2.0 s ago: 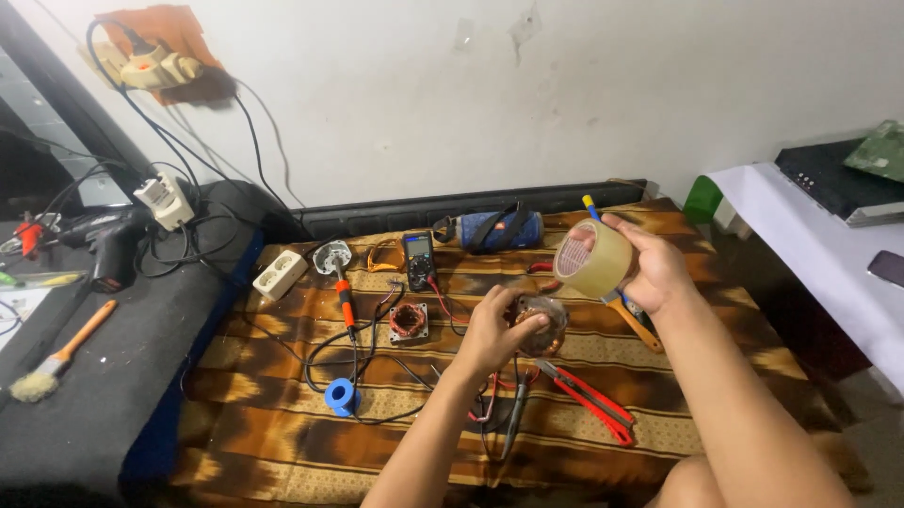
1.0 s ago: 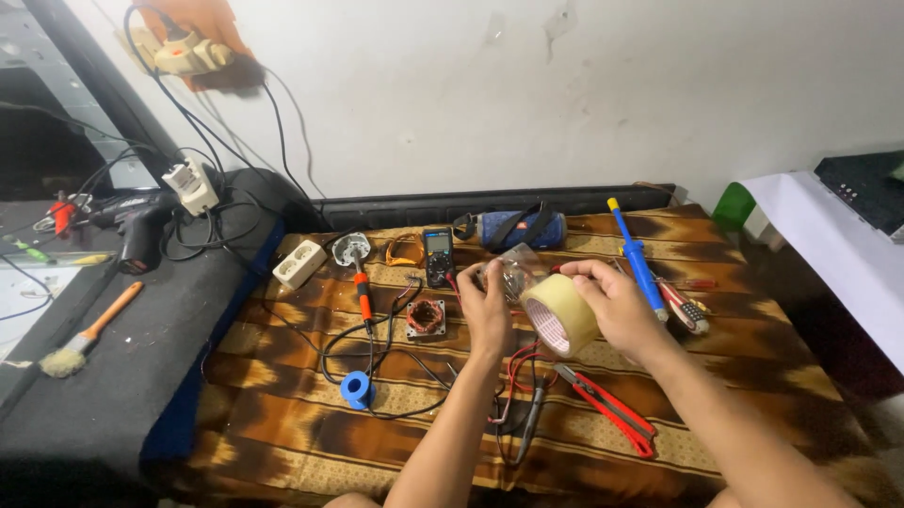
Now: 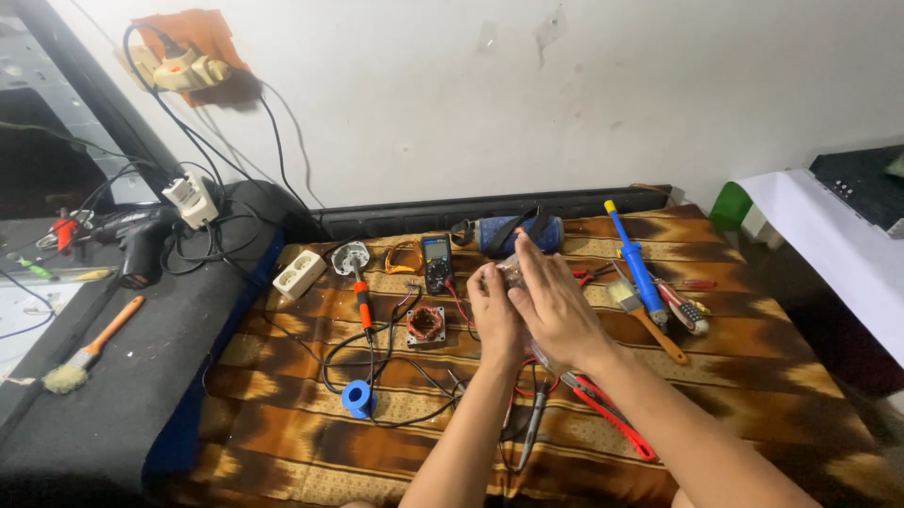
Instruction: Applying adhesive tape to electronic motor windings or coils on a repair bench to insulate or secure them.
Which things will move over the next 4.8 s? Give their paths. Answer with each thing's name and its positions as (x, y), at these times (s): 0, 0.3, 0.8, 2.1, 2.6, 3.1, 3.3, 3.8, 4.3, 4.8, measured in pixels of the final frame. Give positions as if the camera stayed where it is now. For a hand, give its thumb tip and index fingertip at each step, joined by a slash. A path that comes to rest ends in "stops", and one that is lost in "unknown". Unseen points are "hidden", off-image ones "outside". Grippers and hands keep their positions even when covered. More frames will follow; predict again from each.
roll of clear packing tape: (548, 358) (548, 355) (532, 336) hidden (577, 340) (561, 340) (560, 345) (560, 372) (540, 369) (539, 372)
tape-wrapped copper motor stator: (510, 274) (505, 277) (502, 280) (503, 316) (501, 322) (495, 334) (500, 339) (513, 330) (514, 318) (510, 311)
left hand: (491, 266)/(493, 264) (521, 267)/(500, 261) (477, 260)/(480, 262) (510, 277)/(508, 287) (508, 286)/(489, 292) (513, 299)/(498, 311) (510, 306)/(492, 321) (523, 301)/(502, 315) (526, 333)/(503, 340) (533, 338)/(526, 342)
right hand: (510, 293)/(512, 245) (519, 295)/(523, 245) (534, 284)/(524, 261) unknown

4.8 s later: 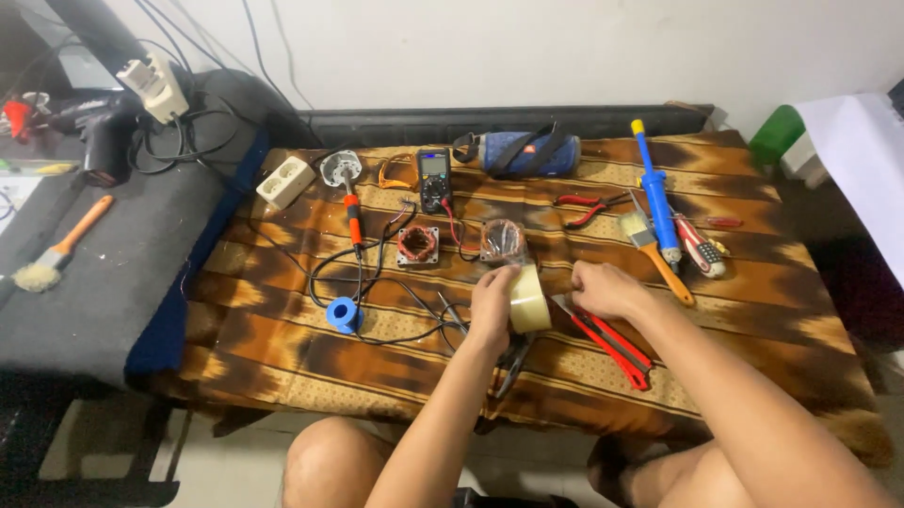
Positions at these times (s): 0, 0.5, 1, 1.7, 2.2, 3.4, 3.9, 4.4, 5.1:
roll of clear packing tape: (527, 299) (532, 296) (535, 299) (532, 301) (530, 310) (465, 272) (459, 264) (472, 266) (475, 257)
tape-wrapped copper motor stator: (503, 241) (503, 241) (503, 241) (503, 241) (503, 241) (493, 243) (503, 237) (517, 256) (507, 234)
red utility knife: (610, 344) (615, 289) (570, 241) (582, 237) (635, 246) (618, 247) stops
left hand: (524, 264)/(517, 268) (521, 260)/(522, 267) (535, 272)/(518, 272) (527, 277)/(518, 272) (515, 277)/(516, 276) (455, 231)/(453, 232) (448, 230)/(445, 229) (458, 231)/(456, 232) (464, 230)/(463, 228)
right hand: (574, 295)/(579, 290) (566, 249)/(557, 244) (528, 254)/(520, 250) (536, 261)/(540, 261) (583, 260)/(587, 258) (479, 265)/(470, 218) (476, 218)/(497, 233) (499, 225)/(508, 249) (497, 199)/(508, 214)

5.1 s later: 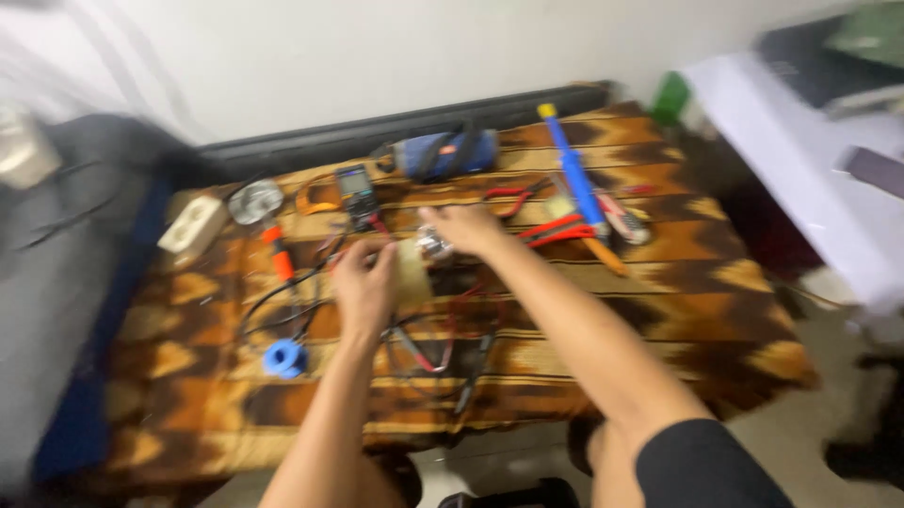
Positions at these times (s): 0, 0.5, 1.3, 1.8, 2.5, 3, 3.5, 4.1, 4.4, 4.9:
roll of clear packing tape: (410, 272) (404, 269) (411, 255) (420, 266) (412, 269) (419, 269) (432, 269) (432, 276) (439, 274) (453, 251)
left hand: (392, 247)/(391, 245) (386, 241)/(385, 238) (382, 230)/(385, 225) (393, 233)/(394, 230) (360, 225)/(366, 226) (371, 228)/(376, 229) (398, 226)/(354, 237) (389, 265)/(368, 234) (394, 257)/(379, 230) (413, 239)/(404, 215)
right hand: (422, 209)/(438, 221) (425, 194)/(435, 200) (405, 254)/(402, 222) (410, 247)/(397, 224) (411, 258)/(400, 234) (404, 244)/(398, 227) (428, 258)/(418, 237) (425, 267)/(413, 244) (435, 264)/(424, 239) (453, 242)/(447, 225)

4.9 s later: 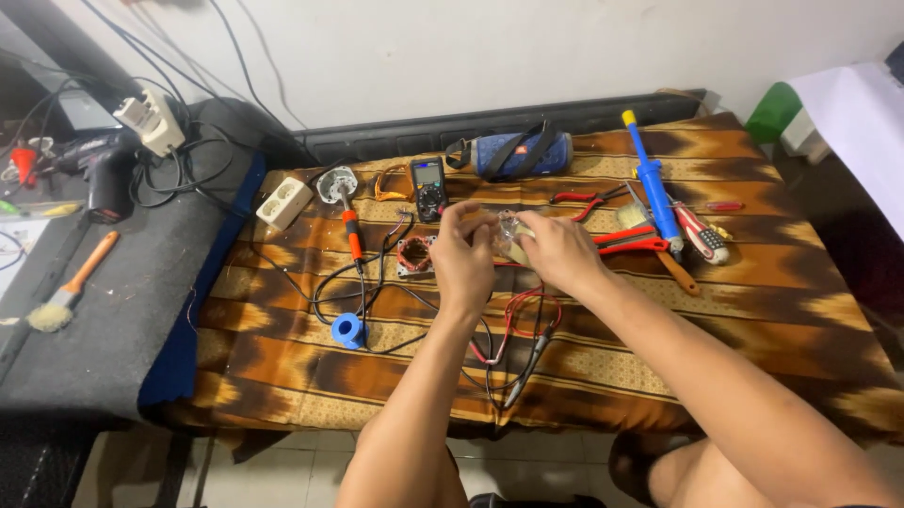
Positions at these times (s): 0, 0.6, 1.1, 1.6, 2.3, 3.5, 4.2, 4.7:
roll of clear packing tape: (520, 247) (538, 254) (546, 221) (530, 204) hidden hidden (543, 200) (548, 194)
left hand: (484, 231)/(478, 207) (463, 227)/(449, 202) (468, 233)/(444, 218) (481, 250)/(457, 252) (490, 264)/(447, 253) (539, 256)/(481, 239) (534, 230)/(499, 222) (543, 234)/(518, 223)
right hand: (520, 238)/(516, 222) (535, 244)/(525, 230) (526, 212)/(531, 205) (511, 207)/(513, 201) (511, 209)/(512, 200) (505, 206)/(511, 202) (520, 206)/(533, 161) (525, 213)/(533, 174)

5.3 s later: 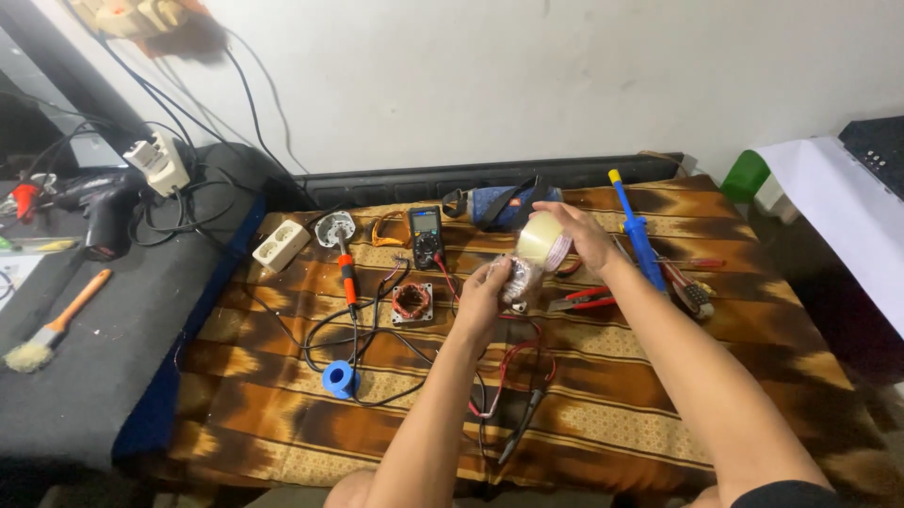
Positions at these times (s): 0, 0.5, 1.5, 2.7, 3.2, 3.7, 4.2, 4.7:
roll of clear packing tape: (544, 241) (530, 219) (507, 299) (479, 290) (481, 296) (494, 231) (499, 224) (510, 233)
tape-wrapped copper motor stator: (517, 281) (498, 266) (451, 261) (437, 248) (442, 249) (501, 276) (509, 278) (514, 288)
left hand: (512, 256)/(515, 259) (477, 241)/(497, 248) (427, 256)/(442, 267) (422, 236)/(436, 247) (440, 235)/(427, 255) (490, 260)/(469, 260) (489, 255)/(482, 265) (519, 277)/(494, 279)
right hand: (549, 204)/(531, 202) (545, 221)/(532, 201) (512, 296)/(494, 270) (481, 315)/(500, 310) (472, 311)/(474, 319) (484, 233)/(482, 241) (495, 197)/(485, 212) (511, 206)/(500, 218)

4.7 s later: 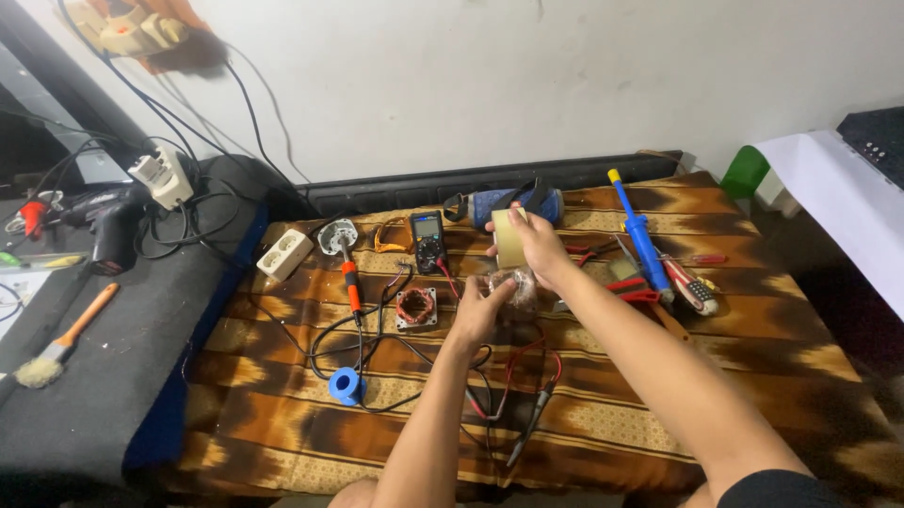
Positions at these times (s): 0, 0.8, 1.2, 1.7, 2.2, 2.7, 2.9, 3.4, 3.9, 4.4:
roll of clear packing tape: (510, 237) (517, 273) (518, 268) (501, 259) (500, 259) (497, 259) (488, 256) (482, 252) (486, 247) (488, 244)
tape-wrapped copper motor stator: (514, 292) (519, 323) (509, 307) stops
red utility knife: (619, 292) (619, 292) (619, 292) (592, 286) (561, 278) (552, 281) (587, 275) (548, 266) (555, 268) (544, 265)
left hand: (520, 280)/(496, 283) (518, 320)/(502, 305) (511, 281)/(506, 275) (497, 278)/(490, 268) (494, 277)/(489, 268) (494, 280)/(491, 272) (487, 279)/(483, 271) (481, 272)/(476, 265) (486, 276)/(484, 269) (492, 267)/(486, 260)
right hand: (509, 210)/(499, 222) (511, 263)/(514, 266) (535, 265)/(548, 276) (557, 295)/(553, 276) (535, 290)/(531, 281) (530, 295)/(526, 282) (558, 284)/(557, 278) (524, 274)/(521, 270) (538, 279)/(538, 270) (528, 274)/(521, 266)

